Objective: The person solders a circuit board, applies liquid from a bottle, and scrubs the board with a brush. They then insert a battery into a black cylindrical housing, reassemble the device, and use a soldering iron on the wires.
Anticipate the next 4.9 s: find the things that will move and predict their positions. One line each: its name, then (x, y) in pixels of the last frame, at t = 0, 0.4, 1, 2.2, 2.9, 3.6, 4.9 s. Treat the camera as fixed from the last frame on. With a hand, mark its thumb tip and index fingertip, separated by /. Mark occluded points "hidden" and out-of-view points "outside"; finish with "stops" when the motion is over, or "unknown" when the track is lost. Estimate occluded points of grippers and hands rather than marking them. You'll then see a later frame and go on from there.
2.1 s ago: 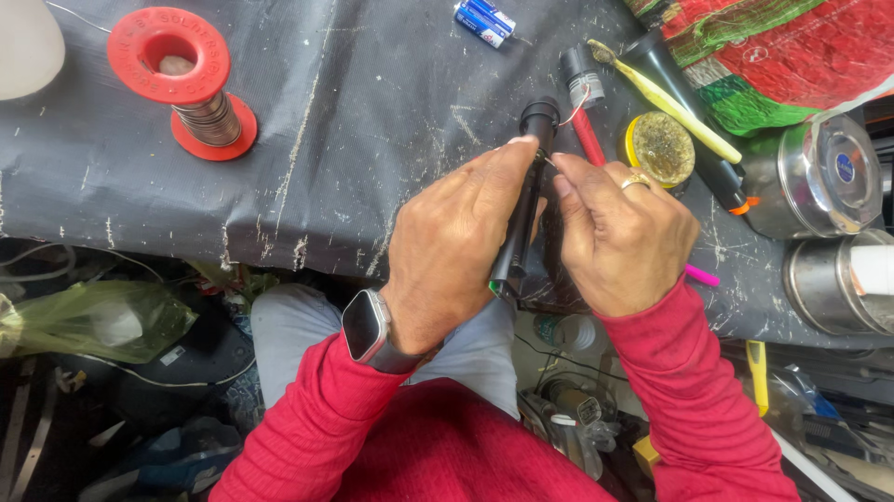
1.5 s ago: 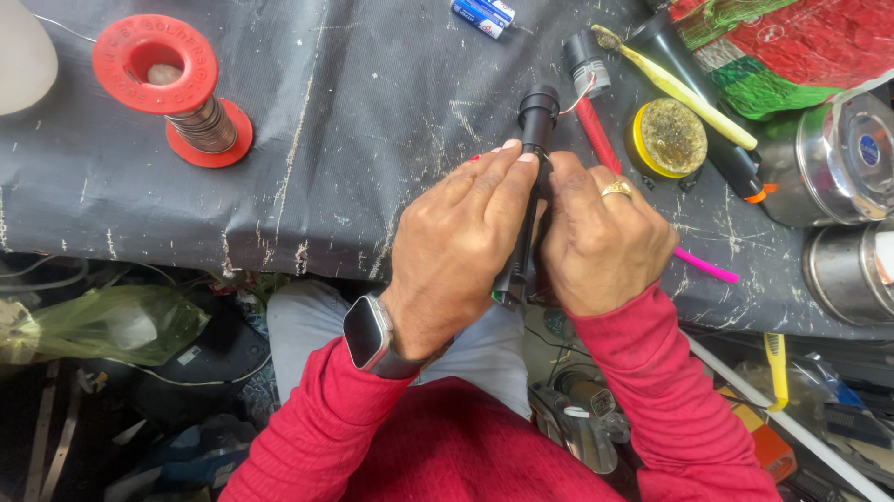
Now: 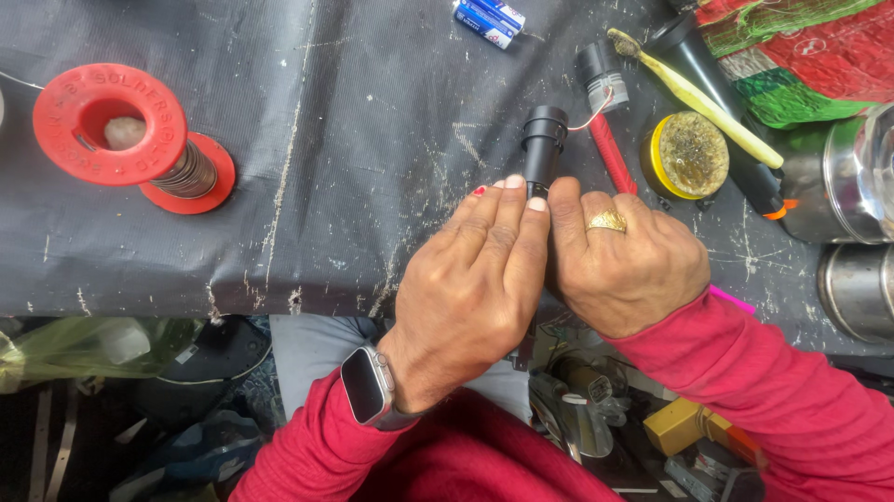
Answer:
black cylindrical housing: (538, 181) (540, 187) (599, 228) (531, 163) (523, 164) (527, 177) (540, 170)
green circuit board: hidden hidden (580, 283) (519, 158) (510, 162) (511, 177) (354, 204)
yellow soldering iron: (789, 406) (789, 406) (789, 406) (789, 406) (789, 406) (789, 406) (872, 226)
small green-handled screwdriver: hidden hidden (657, 238) (739, 257) (809, 248) (792, 309) (792, 309)
left hand: (531, 245)/(532, 195) (531, 240)/(535, 191) (535, 254)/(580, 178) (512, 181)/(499, 156) (502, 177)/(481, 166) (506, 195)/(500, 165) (511, 189)/(504, 174)
right hand: (568, 212)/(568, 180) (575, 206)/(569, 179) (566, 216)/(594, 144) (691, 227)/(702, 213) (754, 236)/(782, 225) (743, 392)/(746, 378) outside/(872, 225)

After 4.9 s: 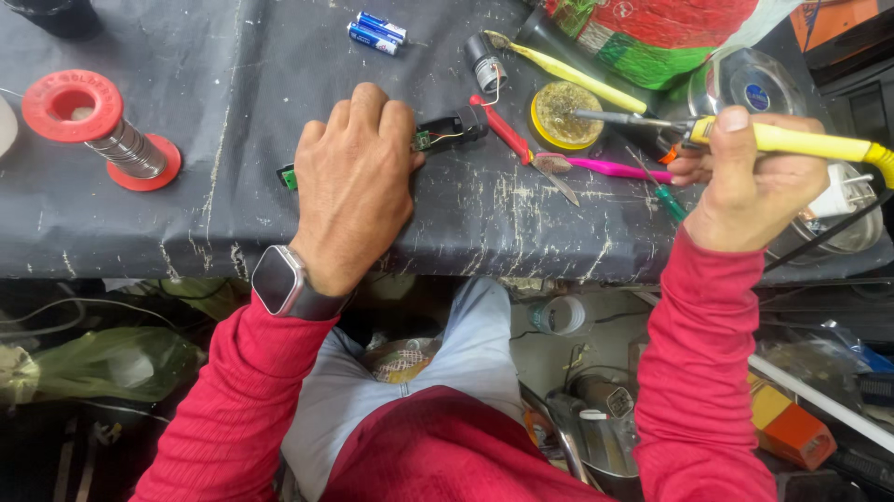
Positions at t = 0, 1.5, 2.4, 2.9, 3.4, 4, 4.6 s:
green circuit board: (291, 177) (308, 191) (307, 193) (306, 194) stops
yellow soldering iron: (740, 135) (588, 155) (581, 155) (581, 152) (580, 156) (570, 152) (570, 156)
left hand: (419, 156)/(402, 139) (416, 170)/(416, 153) (420, 175)/(417, 164) (417, 173)/(415, 161) (410, 168)/(407, 163) (407, 172)/(407, 163) (411, 163)/(408, 159)
right hand: (739, 123)/(737, 133) (612, 147)/(605, 158) (605, 154)/(606, 154) (615, 145)/(605, 154) (613, 145)/(603, 155) (604, 142)/(590, 152) (602, 144)/(591, 155)

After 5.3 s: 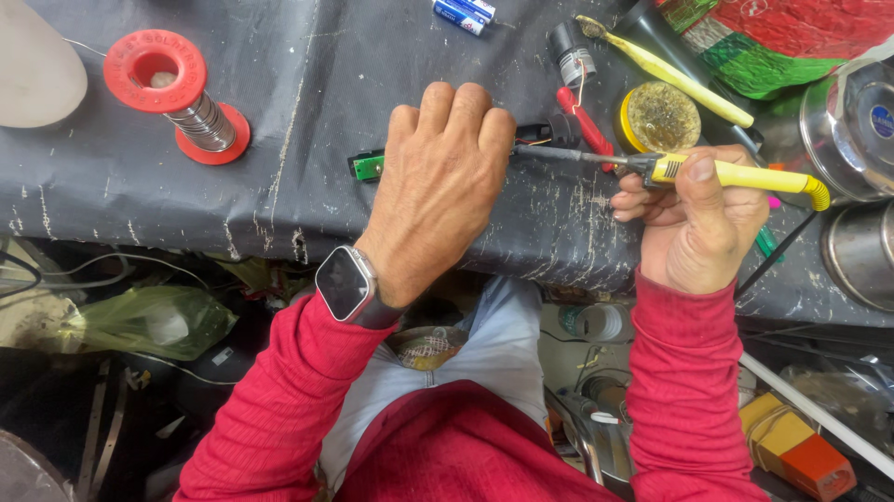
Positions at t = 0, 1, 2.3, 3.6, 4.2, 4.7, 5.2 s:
black cylindrical housing: (525, 135) (511, 145) (434, 184) (461, 126) (437, 105) (427, 102) (420, 98)
green circuit board: (370, 167) (354, 172) (448, 203) (565, 220) (550, 186) (547, 183) (546, 180)
yellow soldering iron: (677, 169) (738, 169) (702, 221) (668, 216) (663, 304) (638, 291) (634, 288)
left hand: (486, 151)/(491, 138) (501, 164)/(486, 98) (499, 243)/(426, 191) (521, 202)/(540, 185) (520, 184)/(540, 157) (515, 183)/(531, 160) (515, 177)/(529, 157)
right hand: (711, 157)/(687, 168) (793, 176)/(738, 172) (704, 244)/(729, 199) (561, 244)/(679, 227) (669, 307)/(668, 288) (627, 289)/(642, 273) (619, 291)/(640, 274)

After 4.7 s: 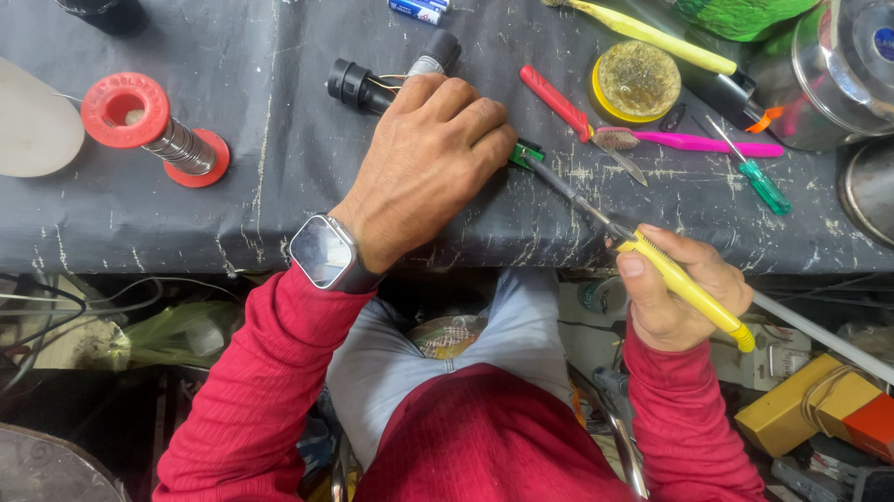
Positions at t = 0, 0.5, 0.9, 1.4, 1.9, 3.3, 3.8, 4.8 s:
black cylindrical housing: (372, 95) (366, 93) (364, 91) (362, 96) (370, 99) (500, 155) stops
green circuit board: (522, 155) (519, 153) (518, 152) (515, 153) (524, 155) (554, 60) (515, 69) (515, 69)
yellow soldering iron: (645, 251) (641, 249) (621, 262) (629, 256) (629, 253) (750, 275) (676, 256) (849, 378)
left hand: (491, 161)/(504, 135) (491, 154)/(502, 132) (492, 153)/(499, 132) (490, 143)/(490, 127) (493, 147)/(496, 133) (545, 63)/(540, 28) (502, 124)/(489, 98) (399, 231)/(356, 164)
right hand: (631, 251)/(649, 232) (624, 255)/(647, 234) (599, 263)/(633, 245) (617, 257)/(640, 240) (620, 250)/(636, 235) (782, 293)/(755, 269) (632, 248)/(696, 237) (889, 390)/(876, 384)

